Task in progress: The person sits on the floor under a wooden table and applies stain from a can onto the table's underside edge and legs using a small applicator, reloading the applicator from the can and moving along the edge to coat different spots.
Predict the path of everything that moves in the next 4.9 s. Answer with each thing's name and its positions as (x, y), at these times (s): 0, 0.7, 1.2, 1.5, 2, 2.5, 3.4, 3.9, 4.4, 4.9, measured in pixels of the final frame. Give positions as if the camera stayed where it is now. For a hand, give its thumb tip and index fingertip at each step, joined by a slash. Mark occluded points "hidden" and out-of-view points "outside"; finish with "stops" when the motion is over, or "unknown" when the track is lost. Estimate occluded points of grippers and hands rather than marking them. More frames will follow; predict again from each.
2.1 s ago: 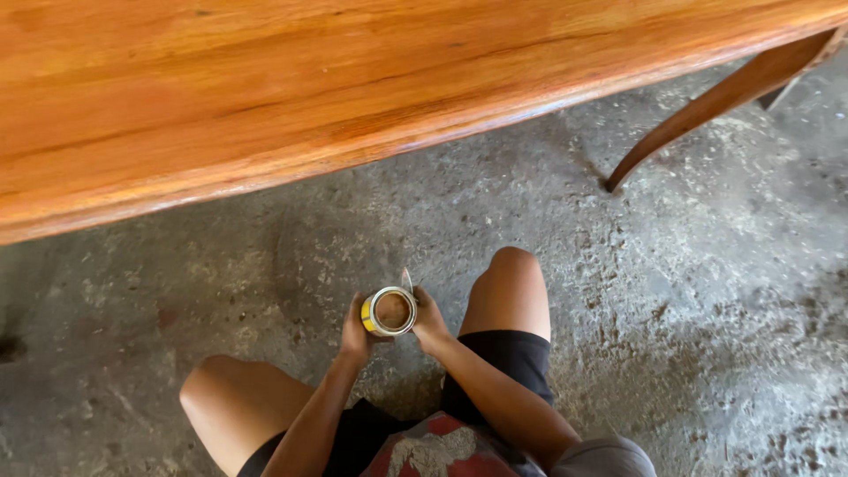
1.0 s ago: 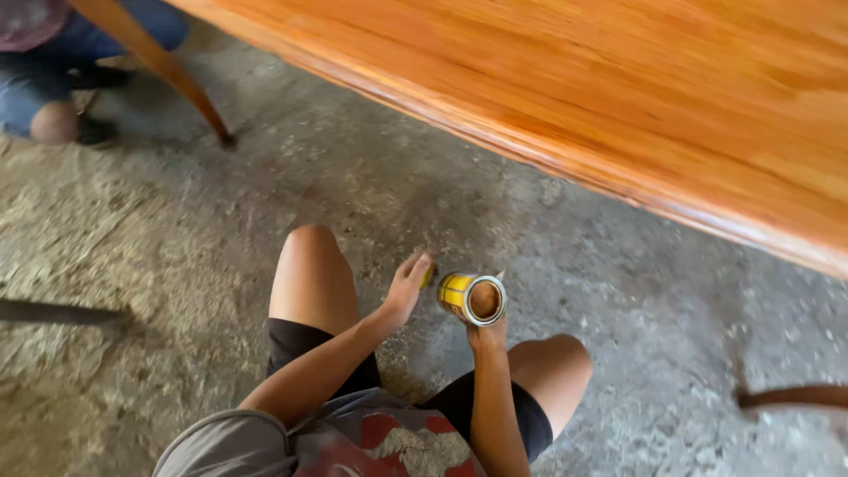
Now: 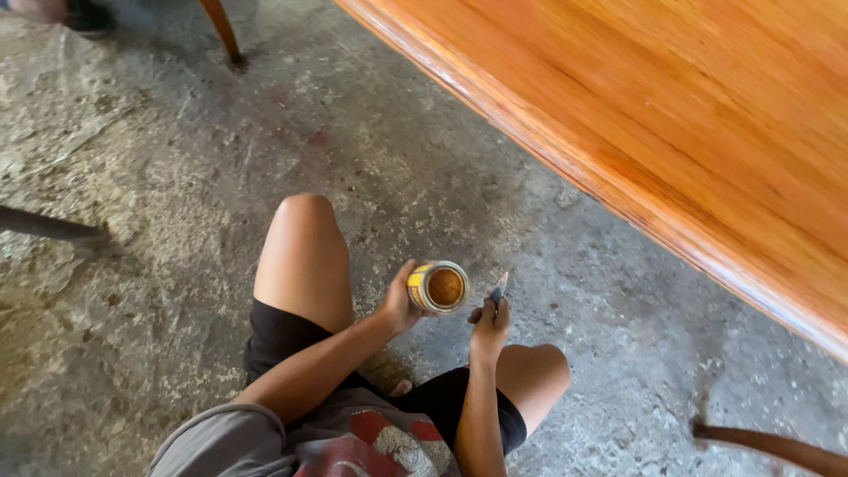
small yellow can of wood stain: (439, 288) (421, 279) (426, 287) (426, 285) (417, 277) (410, 274) (408, 272) stops
black-handled applicator blade: (498, 293) (489, 304) (425, 277) (418, 271) (432, 293) (552, 247) (566, 239) (573, 245) (569, 241) (564, 244)
left hand: (411, 261)/(437, 264) (403, 248)/(430, 255) (402, 249)/(425, 255) (400, 248)/(423, 254) (393, 244)/(418, 247) stops
right hand: (491, 303)/(487, 294) (497, 312)/(507, 304) (428, 282)/(432, 272) (422, 274)/(426, 263) (430, 300)/(439, 287) (541, 261)/(553, 245) (554, 244)/(572, 234) (558, 253)/(580, 242) (552, 246)/(579, 235) (557, 261)/(577, 243)

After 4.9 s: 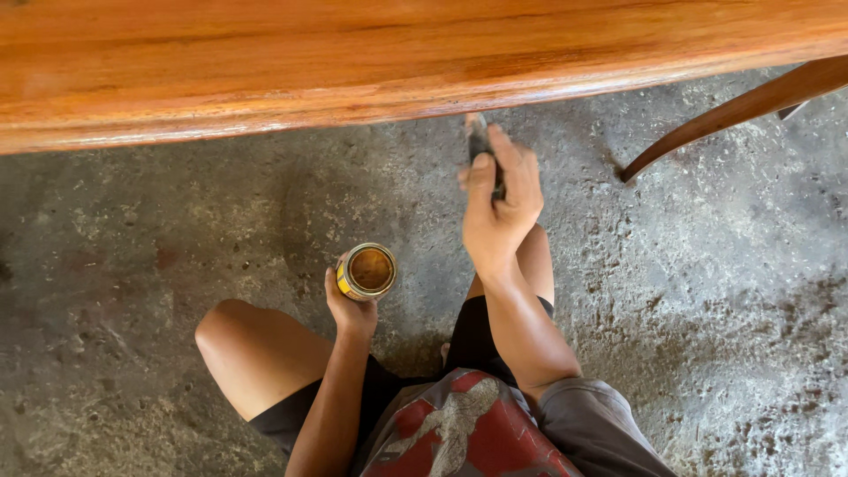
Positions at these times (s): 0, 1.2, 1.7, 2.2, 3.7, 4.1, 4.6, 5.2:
small yellow can of wood stain: (364, 272) (372, 265) (378, 261) (417, 258) (452, 264) (452, 266) (443, 254) (456, 257)
black-handled applicator blade: (478, 143) (431, 260) (459, 242) hidden (456, 227) (466, 229) (486, 236) (480, 245)
round metal can lid: hidden hidden hidden hidden (464, 256) (458, 261) (443, 251) (456, 255)
left hand: (329, 269)/(351, 251) (327, 262)/(350, 242) (334, 253)/(359, 234) (370, 244)/(384, 239) (484, 258)/(471, 223) (472, 281)/(464, 230) (456, 270)/(439, 221) (460, 282)/(459, 228)
right hand: (485, 160)/(488, 134) (431, 273)/(412, 260) (466, 250)/(459, 237) (424, 240)/(413, 238) (445, 230)/(432, 238) (458, 231)/(445, 236) (474, 226)/(456, 240) (474, 255)/(456, 237)

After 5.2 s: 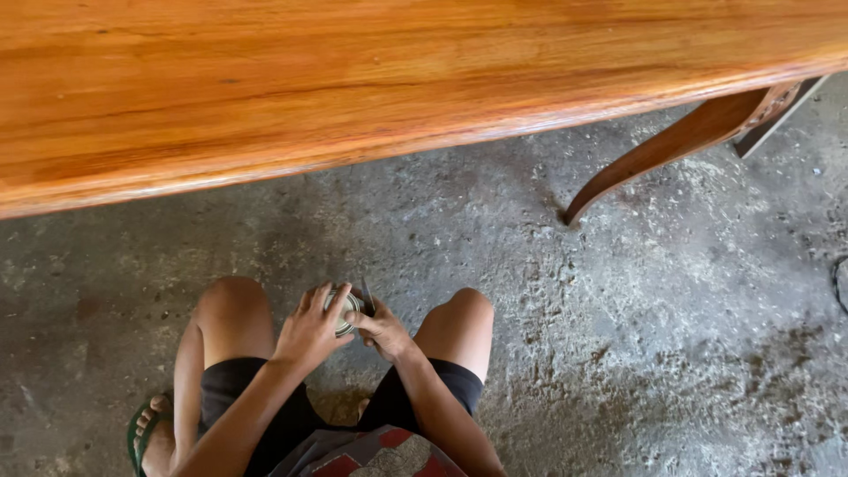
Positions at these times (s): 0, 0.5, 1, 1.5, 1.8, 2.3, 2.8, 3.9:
small yellow can of wood stain: (342, 314) (359, 293) (353, 289) (329, 294) (320, 297) (297, 299) (250, 330) (152, 354)
black-handled applicator blade: (368, 301) (388, 286) (383, 283) (358, 286) (343, 286) (321, 291) (288, 316) (210, 333)
round metal can lid: (342, 311) (359, 292) (356, 284) (335, 285) (321, 290) (297, 296) (251, 328) (93, 377)
left hand: (349, 340)/(346, 284) (286, 393)/(283, 365) (285, 355)/(286, 335) (389, 417)/(397, 394) (250, 340)/(209, 306) (297, 354)/(271, 297) (260, 353)/(226, 304) (104, 404)/(88, 350)
right hand: (348, 314)/(353, 291) (369, 292)/(373, 282) (370, 286)/(368, 286) (348, 287)/(348, 297) (334, 288)/(329, 297) (311, 294)/(309, 300) (271, 324)/(277, 323) (187, 355)/(201, 320)

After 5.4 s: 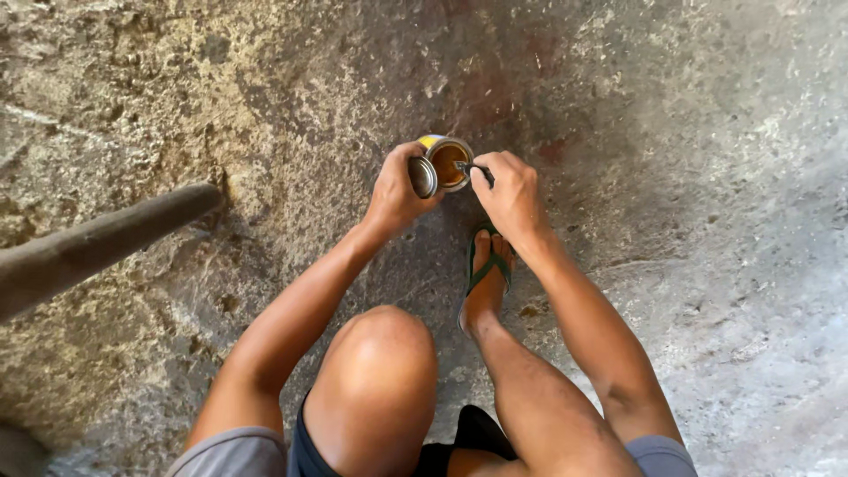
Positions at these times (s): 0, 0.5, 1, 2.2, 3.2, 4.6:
small yellow can of wood stain: (445, 162) (447, 161) (444, 147) (480, 100) (564, 98) hidden
black-handled applicator blade: (477, 168) (504, 174) outside outside hidden outside
round metal can lid: (420, 176) (423, 172) (449, 145) (489, 104) hidden hidden
left hand: (444, 189)/(420, 142) (442, 190)/(422, 138) (455, 175)/(475, 123) (521, 167)/outside (648, 137)/(642, 99) (441, 173)/(469, 159)
right hand: (474, 169)/(479, 160) (510, 172)/(510, 164) outside outside outside outside

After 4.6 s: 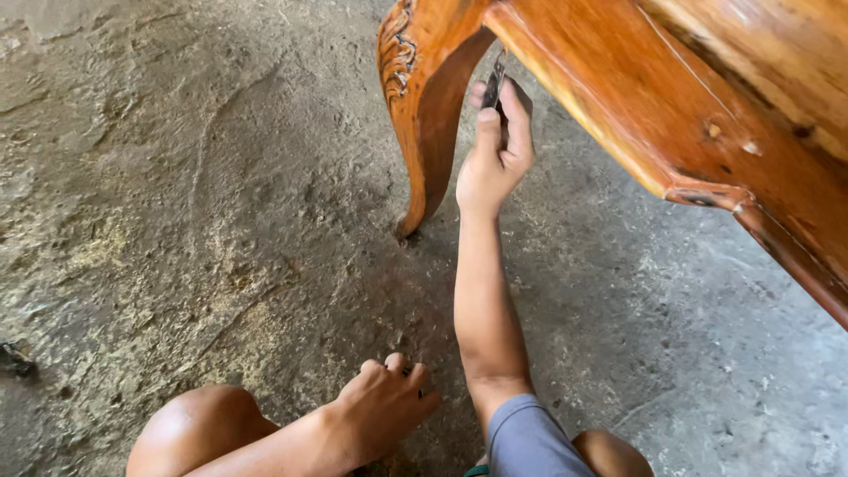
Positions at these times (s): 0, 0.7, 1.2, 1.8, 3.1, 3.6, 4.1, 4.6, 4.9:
black-handled applicator blade: (494, 85) (481, 79) (484, 79) (492, 78) (489, 62) (532, 101) (515, 80) (479, 99) (472, 94)
left hand: (402, 425)/(420, 404) (405, 438)/(423, 414) (400, 445)/(416, 420) (404, 435)/(410, 422) (405, 451)/(411, 430) (404, 446)/(411, 431) (401, 448)/(414, 431) (412, 448)/(419, 433) (413, 449)/(420, 432)
right hand: (488, 113)/(502, 85) (470, 96)/(492, 67) (474, 98)/(497, 73) (481, 93)/(499, 67) (500, 89)/(508, 62) (516, 85)/(523, 58) (514, 87)/(517, 61) (478, 119)/(476, 103) (470, 107)/(469, 95)

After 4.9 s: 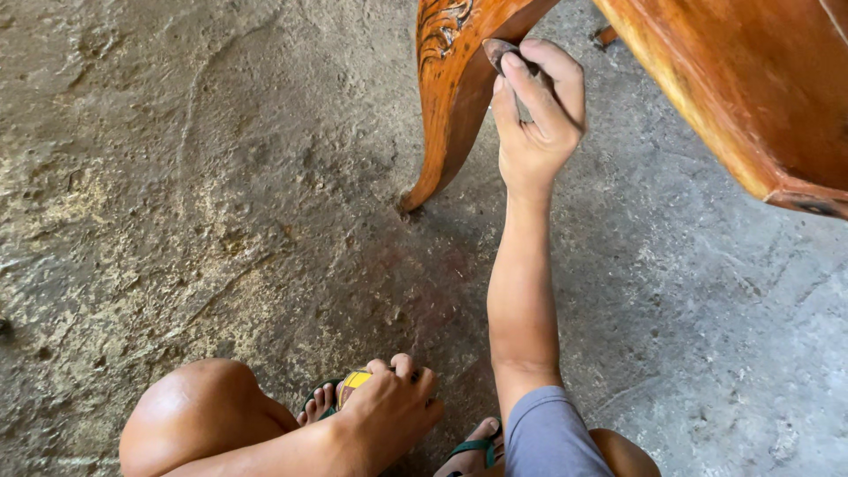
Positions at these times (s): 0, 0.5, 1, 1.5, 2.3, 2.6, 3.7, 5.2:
black-handled applicator blade: (510, 60) (525, 59) (542, 101) (525, 102) (540, 51) (548, 43) (491, 127) (512, 402)
left hand: (411, 425)/(417, 409) (414, 426)/(420, 407) (417, 427)/(424, 406) (415, 433)/(423, 410) (417, 437)/(425, 408) (415, 440)/(424, 407) (433, 432)/(432, 403) (426, 316)/(456, 302)
right hand: (504, 75)/(508, 60) (517, 74)/(522, 59) (535, 120)/(540, 92) (532, 117)/(540, 82) (541, 62)/(550, 40) (548, 57)/(556, 36) (497, 135)/(500, 118) (509, 406)/(524, 391)

